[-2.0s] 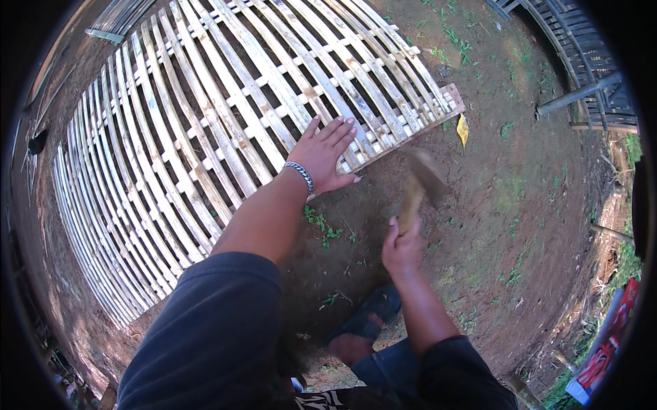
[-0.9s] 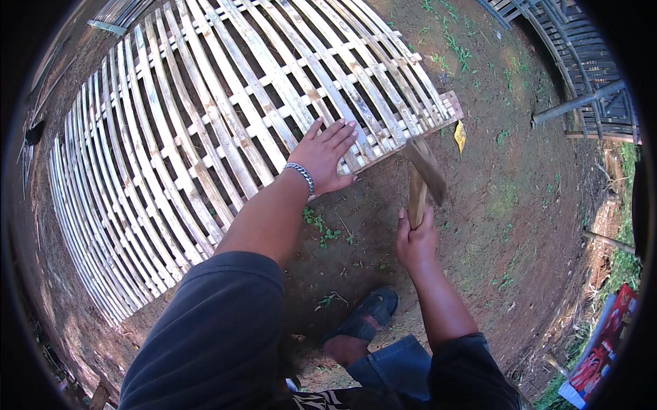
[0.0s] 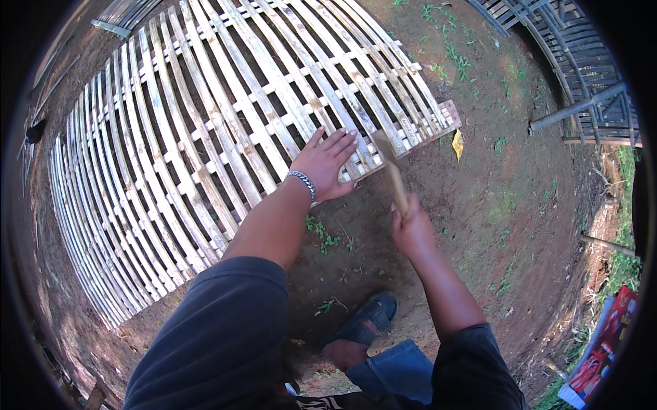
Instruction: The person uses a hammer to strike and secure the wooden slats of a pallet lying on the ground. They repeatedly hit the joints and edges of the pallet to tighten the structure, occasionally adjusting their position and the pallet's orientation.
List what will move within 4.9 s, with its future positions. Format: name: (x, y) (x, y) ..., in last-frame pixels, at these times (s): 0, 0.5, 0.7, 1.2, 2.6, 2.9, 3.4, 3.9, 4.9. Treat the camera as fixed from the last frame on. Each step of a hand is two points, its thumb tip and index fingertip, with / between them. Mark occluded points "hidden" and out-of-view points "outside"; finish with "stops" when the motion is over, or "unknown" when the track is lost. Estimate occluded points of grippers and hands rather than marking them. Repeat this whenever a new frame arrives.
wooden-handled hatchet (hammer): (394, 174) (395, 179) (424, 206) (405, 225) (430, 180) (404, 180) (379, 191) (433, 201) (404, 193)
left hand: (350, 183)/(354, 141) (349, 182)/(352, 139) (350, 183)/(352, 140) (340, 194)/(341, 148) (356, 175)/(359, 130) stops
right hand: (391, 210)/(400, 196) (400, 221)/(408, 208) (420, 239)/(427, 227) (407, 260)/(410, 241) (422, 213)/(429, 188) (425, 217)/(422, 199) (412, 225)/(411, 213) (419, 214)/(421, 203) (410, 226)/(413, 221)

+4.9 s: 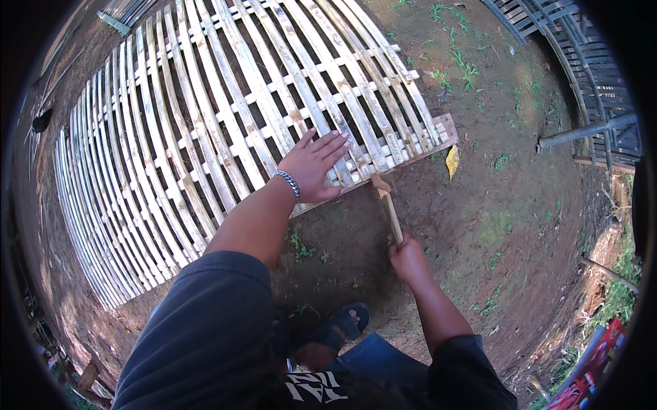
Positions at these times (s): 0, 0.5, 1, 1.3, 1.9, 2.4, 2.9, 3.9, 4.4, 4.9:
wooden-handled hatchet (hammer): (390, 208) (425, 183) (404, 184) (395, 193) (395, 191) (413, 183) (401, 191) (378, 180) (399, 179) (406, 178)
right hand: (392, 243)/(397, 237) (414, 231)/(423, 217) (402, 229)/(410, 213) (398, 229)/(405, 218) (408, 230)/(411, 217) (411, 221)/(418, 210) (409, 225)/(415, 216) (405, 216)/(407, 198) (406, 213)/(414, 204) (407, 219)/(413, 210)

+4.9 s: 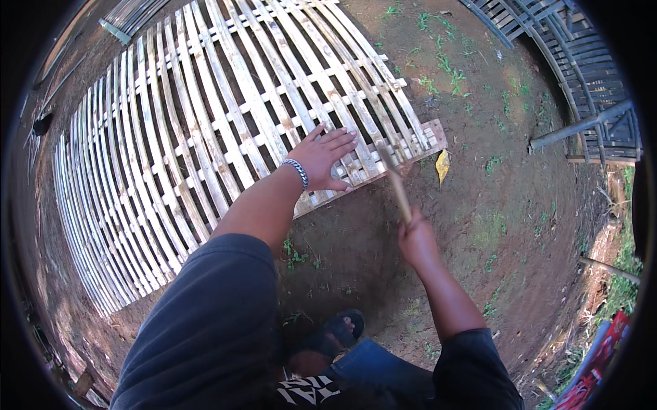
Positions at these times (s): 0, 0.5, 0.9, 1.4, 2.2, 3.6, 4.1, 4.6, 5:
wooden-handled hatchet (hammer): (396, 182) (424, 260) (412, 261) (424, 238) hidden (414, 257) (413, 259) (409, 256) (420, 261)
left hand: (345, 187)/(352, 139) (345, 196)/(345, 151) (382, 361)/(368, 357) unknown
right hand: (399, 223)/(405, 215) (423, 293)/(433, 280) (408, 295)/(419, 284) (416, 267)/(423, 255) (370, 157)/(372, 146) (401, 271)/(408, 263) (408, 285)/(420, 276) (402, 290)/(418, 279) (416, 300)/(429, 282)

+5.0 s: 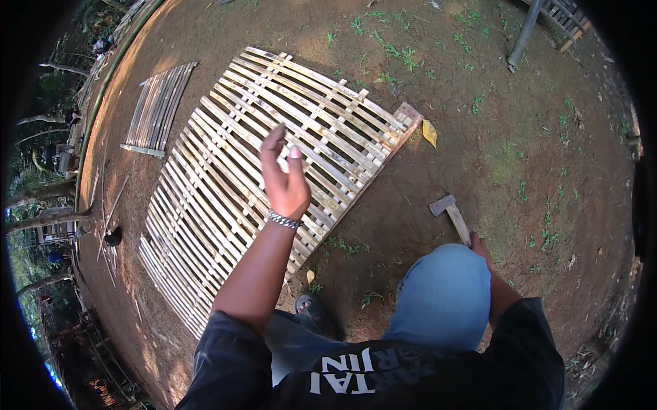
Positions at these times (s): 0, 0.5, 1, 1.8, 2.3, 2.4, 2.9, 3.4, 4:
wooden-handled hatchet (hammer): (456, 219) (450, 234) (408, 224) (409, 200) (410, 189) (412, 194) (405, 187) (425, 168) (406, 181)
left hand: (298, 152)/(281, 132) (364, 158)/(365, 138) unknown
right hand: (465, 254)/(472, 234) (463, 276)/(469, 254) (407, 250)/(413, 232) (399, 222)/(410, 212) (399, 216)/(409, 204) (399, 219)/(409, 208) (397, 215)/(407, 206) (412, 200)/(422, 196) (401, 209)/(414, 203)

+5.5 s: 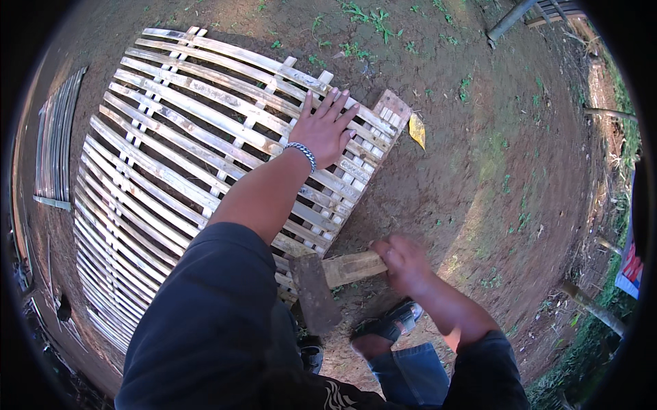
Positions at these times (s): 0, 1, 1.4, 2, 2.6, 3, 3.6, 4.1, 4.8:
wooden-handled hatchet (hammer): (344, 272) (363, 242) (380, 202) (415, 200) (438, 188) (403, 189) (455, 186) (392, 197) (405, 180)
right hand: (387, 251)/(380, 237) (397, 234)/(394, 223) (399, 238)/(402, 229) (396, 231)/(408, 219) (412, 221)/(417, 217) (396, 230)/(404, 226) (418, 216)/(416, 211) (396, 231)/(401, 229) (399, 220)/(404, 213)

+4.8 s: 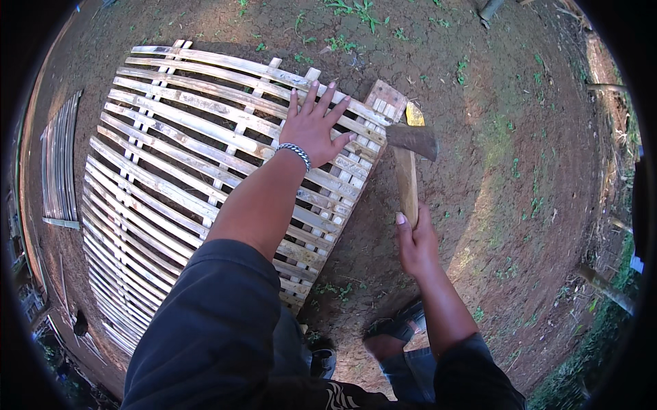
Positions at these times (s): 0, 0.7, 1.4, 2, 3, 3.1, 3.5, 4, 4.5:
wooden-handled hatchet (hammer): (407, 171) (426, 174) (386, 185) (390, 179) (409, 170) (413, 165) (427, 156) (422, 172) (405, 172)
right hand: (403, 215)/(409, 207) (403, 216)/(412, 208) (399, 218)/(407, 201) (403, 221)/(409, 204) (406, 210)/(416, 200) (412, 204)/(420, 195) (416, 198)/(423, 192) (410, 210)/(421, 197) (410, 208)/(418, 190)

